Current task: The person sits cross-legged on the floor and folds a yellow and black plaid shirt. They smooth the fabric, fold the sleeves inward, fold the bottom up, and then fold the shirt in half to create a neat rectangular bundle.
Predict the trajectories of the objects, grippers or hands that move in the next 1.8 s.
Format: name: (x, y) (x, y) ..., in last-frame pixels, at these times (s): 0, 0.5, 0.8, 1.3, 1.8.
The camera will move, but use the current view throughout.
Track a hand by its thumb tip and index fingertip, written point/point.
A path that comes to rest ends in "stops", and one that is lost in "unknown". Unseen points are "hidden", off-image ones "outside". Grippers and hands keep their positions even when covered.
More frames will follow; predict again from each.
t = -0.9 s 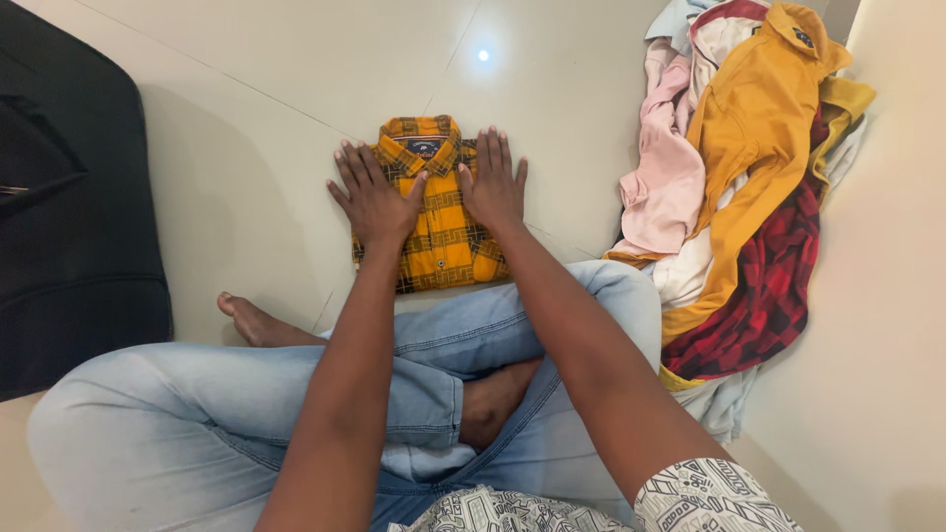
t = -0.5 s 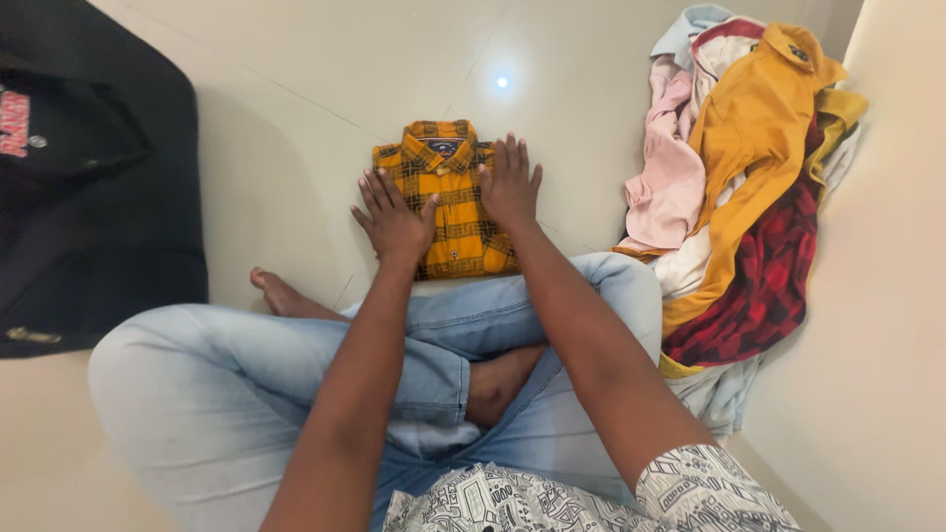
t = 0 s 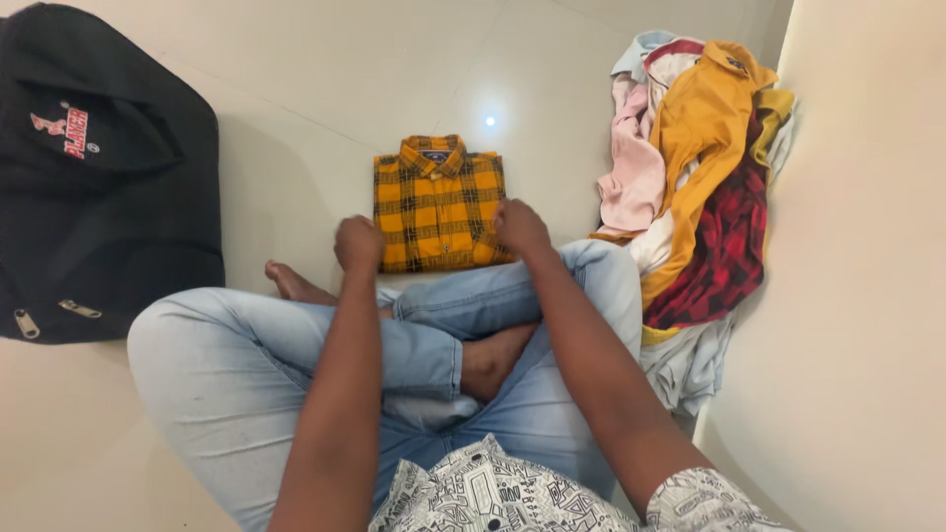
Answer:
yellow and black plaid shirt: (439, 208) (439, 202) (439, 205) (438, 205) (435, 182)
left hand: (371, 224)/(370, 226) (385, 227)/(376, 227) (378, 228)/(368, 228) (404, 234)/(389, 235) (442, 236)/(440, 211)
right hand: (498, 218)/(499, 215) (493, 222)/(498, 220) (495, 214)/(510, 205) (487, 208)/(500, 202) (460, 201)/(456, 190)

